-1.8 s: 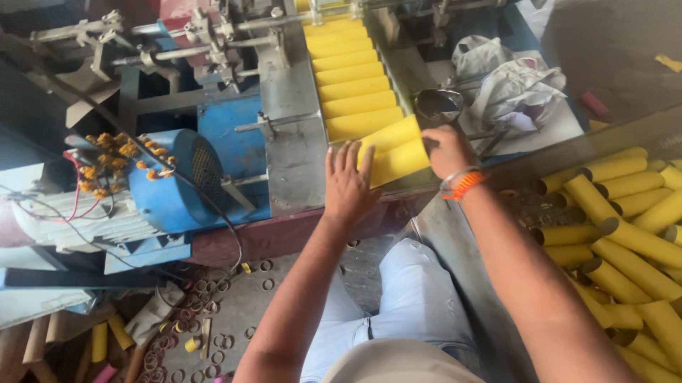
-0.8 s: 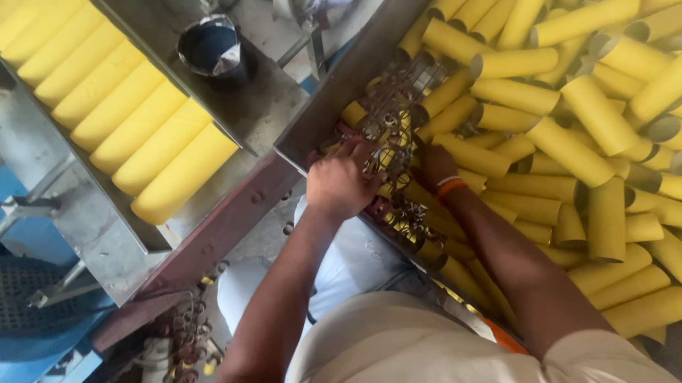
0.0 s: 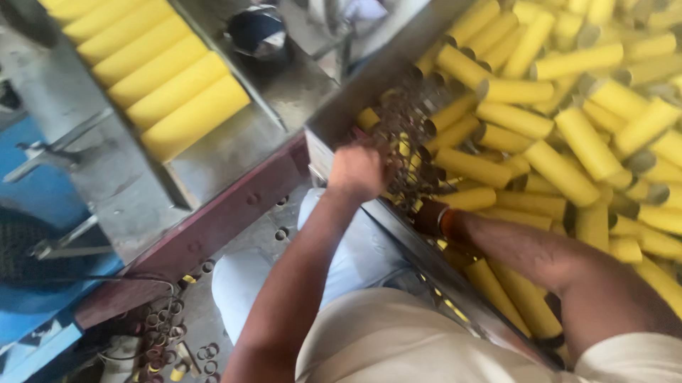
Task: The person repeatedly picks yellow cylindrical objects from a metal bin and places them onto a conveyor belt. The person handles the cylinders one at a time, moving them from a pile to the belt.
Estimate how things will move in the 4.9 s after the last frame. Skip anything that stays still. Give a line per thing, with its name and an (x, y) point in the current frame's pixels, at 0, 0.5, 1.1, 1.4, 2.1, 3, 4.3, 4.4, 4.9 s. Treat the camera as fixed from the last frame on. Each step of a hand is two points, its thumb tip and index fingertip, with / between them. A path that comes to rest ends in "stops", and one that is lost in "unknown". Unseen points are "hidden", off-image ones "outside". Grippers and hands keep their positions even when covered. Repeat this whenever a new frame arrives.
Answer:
pair of yellow tubes: (456, 204) (428, 155) (246, 117) (235, 137) (140, 63) stops
pair of yellow tubes: hidden hidden hidden hidden hidden hidden (225, 136) (210, 141) (188, 124)
left hand: (396, 164)/(380, 149) (388, 171)/(380, 151) (258, 161)/(183, 96) (243, 180)/(198, 127) (396, 173)/(386, 137) (386, 173)/(371, 149) (252, 171)/(202, 120) (278, 152)/(236, 101) (414, 183)/(406, 149)
right hand: (414, 224)/(409, 213) (452, 134)/(446, 132) (254, 87)/(245, 77) (283, 103)/(282, 93) (421, 186)/(425, 176) (432, 158)/(430, 148) (379, 96)/(372, 90) (425, 123)/(421, 116) (436, 198)/(450, 183)

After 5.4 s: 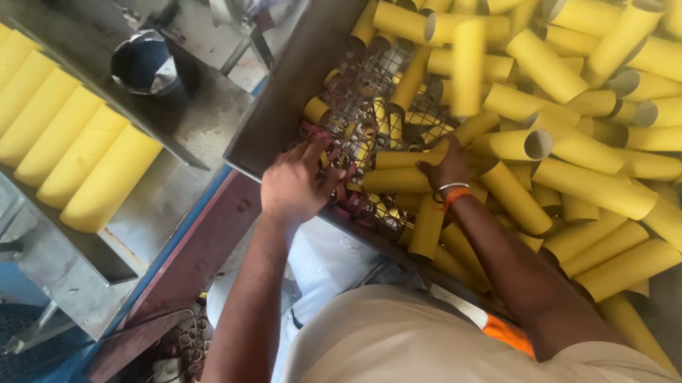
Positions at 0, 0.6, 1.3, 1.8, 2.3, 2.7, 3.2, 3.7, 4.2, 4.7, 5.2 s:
pair of yellow tubes: (403, 170) (340, 126) (150, 186) (138, 191) (101, 183) (69, 176) stops
yellow tube: (511, 145) (511, 145) (511, 145) (511, 145) (511, 145) (511, 145) (465, 173) hidden hidden hidden hidden
pair of yellow tubes: hidden hidden hidden hidden (372, 147) (372, 147) (372, 147) (372, 147) (350, 137) (323, 137) (157, 164)
left hand: (340, 171)/(326, 139) (336, 176)/(285, 114) (218, 212)/(112, 162) (177, 185)/(95, 142) (254, 82)/(222, 29) (320, 117)/(306, 76) (327, 166)/(318, 139) (327, 163)/(317, 146) (322, 160)/(312, 152) (296, 166)/(257, 118) (200, 206)/(85, 135)
right hand: (420, 162)/(448, 136) (396, 93)/(394, 77) (163, 137)/(142, 121) (234, 360)/(229, 357) outside (347, 331)/(333, 341) (478, 171)/(473, 150) (390, 189)/(400, 159) (363, 163)/(345, 138) (357, 98)/(360, 82) (151, 136)/(169, 123)

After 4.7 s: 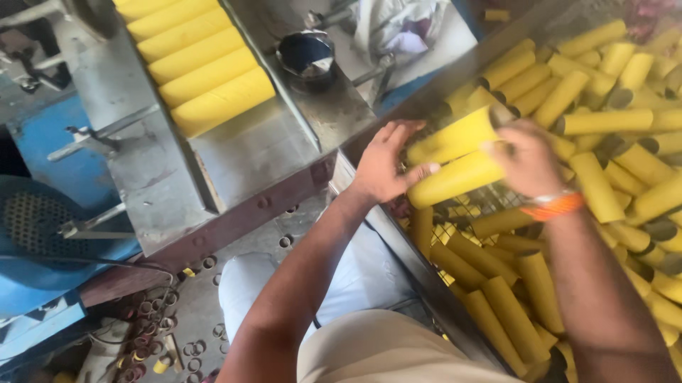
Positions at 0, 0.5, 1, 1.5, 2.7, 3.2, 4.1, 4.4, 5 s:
pair of yellow tubes: (456, 160) (320, 112) (276, 127) (228, 45) stops
pair of yellow tubes: hidden hidden hidden (427, 240) (434, 101) (283, 125) (251, 86) stops
pair of yellow tubes: hidden hidden hidden hidden hidden hidden (490, 264) (488, 269) (478, 127)
left hand: (437, 169)/(422, 119) (325, 165)/(295, 67) (297, 158)/(278, 94) (426, 189)/(429, 160) (410, 181)/(370, 88) (289, 176)/(259, 100) (446, 213)/(445, 180) (448, 205)/(441, 181) (412, 202)/(382, 142)
right hand: (486, 145)/(492, 135) (328, 93)/(338, 92) (437, 120)/(435, 113) (441, 218)/(443, 205) (503, 85)/(510, 56) (356, 100)/(356, 91) (451, 274)/(450, 265) (469, 305)/(455, 298) (526, 128)/(532, 90)

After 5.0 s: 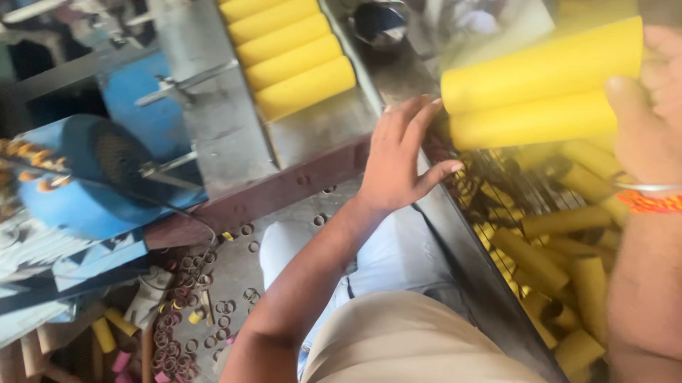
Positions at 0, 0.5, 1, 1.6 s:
pair of yellow tubes: (543, 85) (323, 95) (339, 75) (361, 83)
left hand: (458, 169)/(433, 103) (333, 144)/(304, 64) (346, 136)/(334, 65) (492, 196)/(497, 166)
right hand: (598, 92)/(611, 48) (345, 64)/(345, 56) (525, 169)/(529, 164) (464, 266)/(455, 254)

